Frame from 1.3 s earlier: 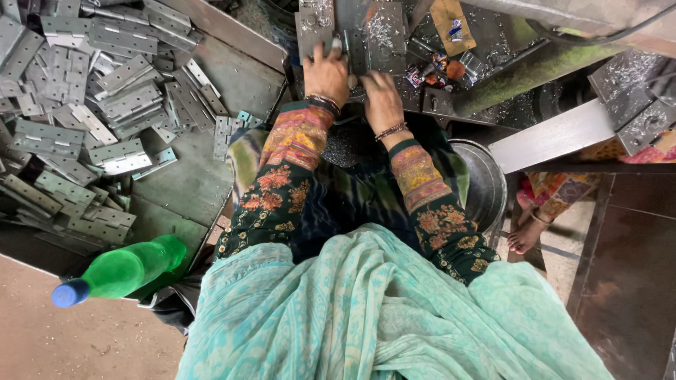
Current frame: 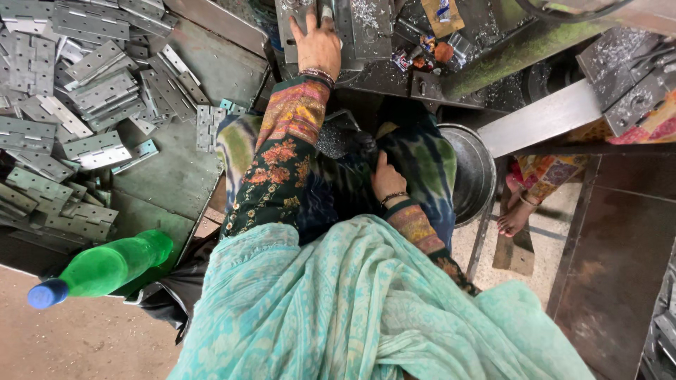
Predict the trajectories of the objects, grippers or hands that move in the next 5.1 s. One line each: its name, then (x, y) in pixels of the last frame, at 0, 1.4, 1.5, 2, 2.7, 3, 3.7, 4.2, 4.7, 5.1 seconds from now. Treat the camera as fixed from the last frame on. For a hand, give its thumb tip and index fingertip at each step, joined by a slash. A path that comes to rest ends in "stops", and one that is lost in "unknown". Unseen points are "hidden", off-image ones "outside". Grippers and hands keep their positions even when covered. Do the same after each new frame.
steel butt hinge: (336, 21) (334, 19) (335, 16) (333, 6) hidden hidden hidden hidden hidden hidden
steel butt hinge: (209, 128) (209, 128) (209, 128) (209, 128) (209, 128) (200, 124) (335, 38) (329, 34) (327, 26) (327, 21)
cloth-wrapped machine lever: (365, 146) (372, 135) (375, 132) (364, 145) (364, 132) (364, 131) (371, 137) (370, 134) (369, 134) (364, 149)
left hand: (329, 47)/(329, 39) (325, 42)/(323, 31) (323, 41)/(322, 29) (321, 33)/(320, 21) (193, 130)/(178, 118) (206, 134)/(180, 124) (335, 71)/(344, 53) (337, 79)/(337, 62) (328, 74)/(330, 68) (327, 64)/(332, 54)
right hand: (371, 170)/(383, 149) (378, 165)/(390, 149) (382, 162)/(392, 141) (379, 168)/(384, 151) (374, 157)/(387, 134) (375, 157)/(385, 134) (376, 159)/(389, 134) (375, 157)/(387, 133) (373, 158)/(388, 139) (368, 177)/(382, 164)

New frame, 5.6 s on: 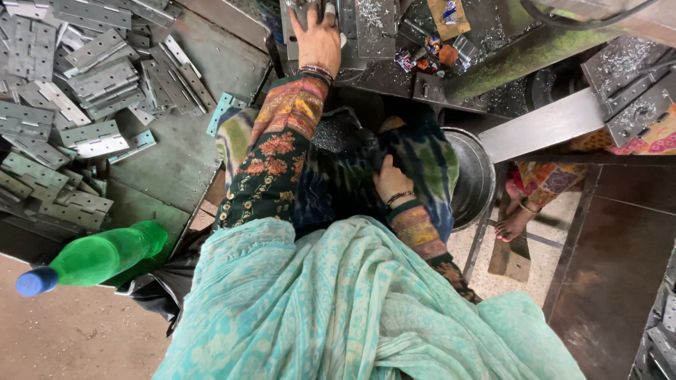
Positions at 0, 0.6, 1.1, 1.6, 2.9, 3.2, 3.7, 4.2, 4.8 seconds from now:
steel butt hinge: (336, 15) (336, 22) (339, 9) (342, 12) (381, 46) (346, 45) (342, 31) (343, 25) (341, 18)
cloth-wrapped machine lever: (371, 147) (374, 141) (376, 140) (367, 150) hidden hidden (373, 128) (371, 149) (374, 143)
left hand: (330, 45)/(329, 39) (323, 41)/(324, 30) (325, 37)/(325, 24) (330, 23)/(329, 12) (350, 50)/(349, 42) (313, 44)/(312, 20) (338, 68)/(330, 62) (331, 54)/(330, 50) (331, 37)/(328, 28)
right hand: (374, 174)/(389, 161) (380, 169)/(397, 155) (378, 166)/(396, 155) (370, 177)/(385, 164) (393, 69)/(404, 56) (370, 77)/(359, 62) (375, 138)/(383, 119) (374, 173)/(389, 149) (379, 176)/(393, 155)

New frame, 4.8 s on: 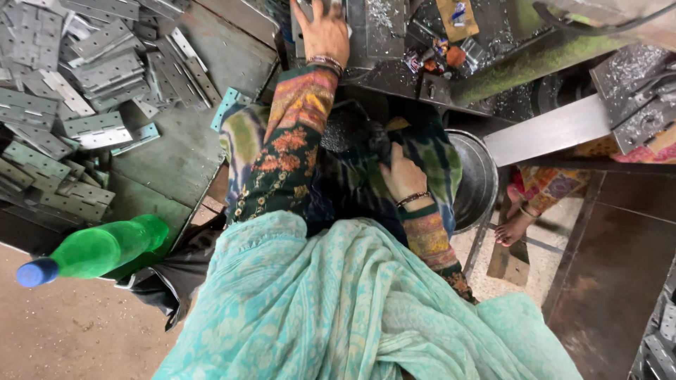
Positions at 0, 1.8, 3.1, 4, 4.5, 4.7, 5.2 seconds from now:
bluish steel butt hinge: (227, 107) hidden (226, 114) (344, 25) (345, 15) (345, 4) outside
right hand: (383, 172)/(397, 151) (380, 158)/(394, 136) (380, 159)/(394, 138) (379, 159)/(394, 136) (379, 156)/(395, 133) (380, 164)/(394, 143) (381, 163)/(397, 150)

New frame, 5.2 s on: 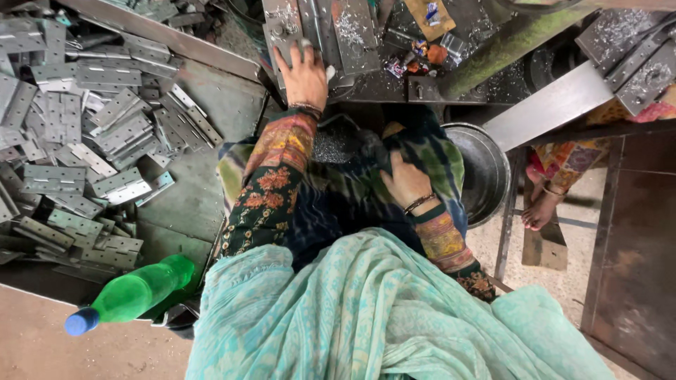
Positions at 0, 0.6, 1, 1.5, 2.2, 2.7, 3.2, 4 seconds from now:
bluish steel butt hinge: (320, 34) (318, 34) (318, 30) (317, 36) (323, 70) (331, 72) (344, 68) (318, 49)
cloth-wrapped machine lever: (374, 149) (372, 153) (366, 155) (365, 165) (370, 147) (373, 138) (370, 145) (367, 154)
left hand: (317, 75)/(314, 66) (313, 63)/(311, 47) (314, 60)/(312, 49) (310, 59)/(307, 46) (322, 101)/(319, 93) (319, 88)/(319, 78) (309, 75)/(302, 52) (319, 81)/(314, 78)
right hand: (383, 178)/(396, 162) (382, 181)/(396, 167) (376, 185)/(387, 171) (373, 188)/(384, 171) (376, 168)/(392, 158) (379, 138)/(386, 122) (367, 84)/(370, 74) (368, 176)/(382, 149)

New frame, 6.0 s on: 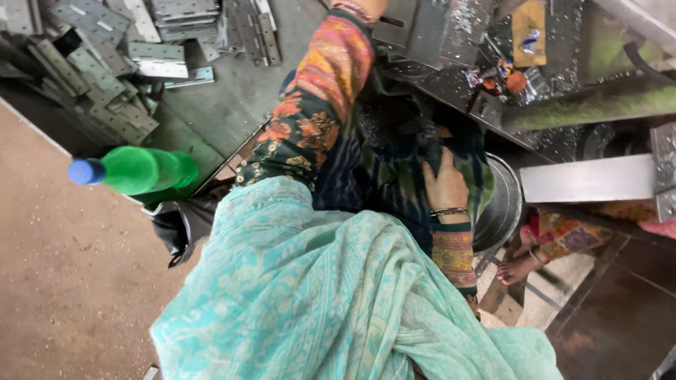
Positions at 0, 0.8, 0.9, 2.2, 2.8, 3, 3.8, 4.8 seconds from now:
steel butt hinge: (263, 30) (259, 20) (265, 19) (426, 17) (428, 18) (431, 13) hidden (425, 25)
cloth-wrapped machine lever: (429, 142) (424, 140) (423, 140) (429, 145) (415, 154) (420, 151) (410, 151) (428, 134)
left hand: (352, 16)/(348, 0) (266, 56)/(267, 38) (271, 54)/(274, 39) (411, 58)/(415, 50) (419, 37)/(420, 31) (418, 32)/(422, 21) (424, 5)/(424, 2) (419, 53)/(422, 41)
right hand: (425, 165)/(445, 148) (424, 166)/(445, 147) (423, 166)/(444, 148) (424, 171)/(445, 156) (409, 181)/(427, 172) (416, 178)/(434, 167) (407, 175)/(425, 164) (431, 149)/(448, 138)

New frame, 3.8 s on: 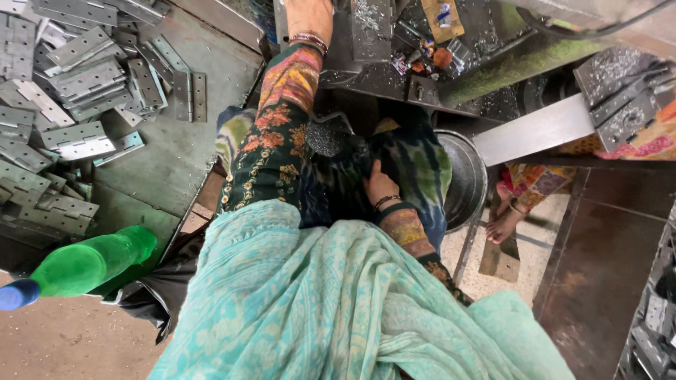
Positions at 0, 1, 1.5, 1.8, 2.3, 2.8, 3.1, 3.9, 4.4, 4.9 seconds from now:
steel butt hinge: hidden (334, 37) (372, 40) (345, 41) (336, 39) (336, 32) (336, 26) (338, 26) (337, 25) (335, 20)
cloth-wrapped machine lever: (359, 153) (365, 138) (368, 140) (369, 140) (372, 142) (363, 153) (368, 144) (361, 156) stops
left hand: (323, 12)/(323, 9) (328, 66)/(327, 54) (335, 37)/(336, 17) (315, 53)/(321, 33) (329, 75)/(320, 69) (333, 60)/(325, 55) (325, 47)/(323, 40) (325, 42)/(323, 32) (321, 36)/(320, 27) (329, 33)/(323, 24)
right hand: (363, 177)/(378, 160) (372, 152)/(385, 136) (390, 66)/(399, 60) (344, 95)/(342, 80) (373, 156)/(382, 136) (365, 176)/(379, 162) (373, 173)/(387, 159) (362, 179)/(374, 164) (363, 183)/(377, 165) (368, 178)/(379, 165)

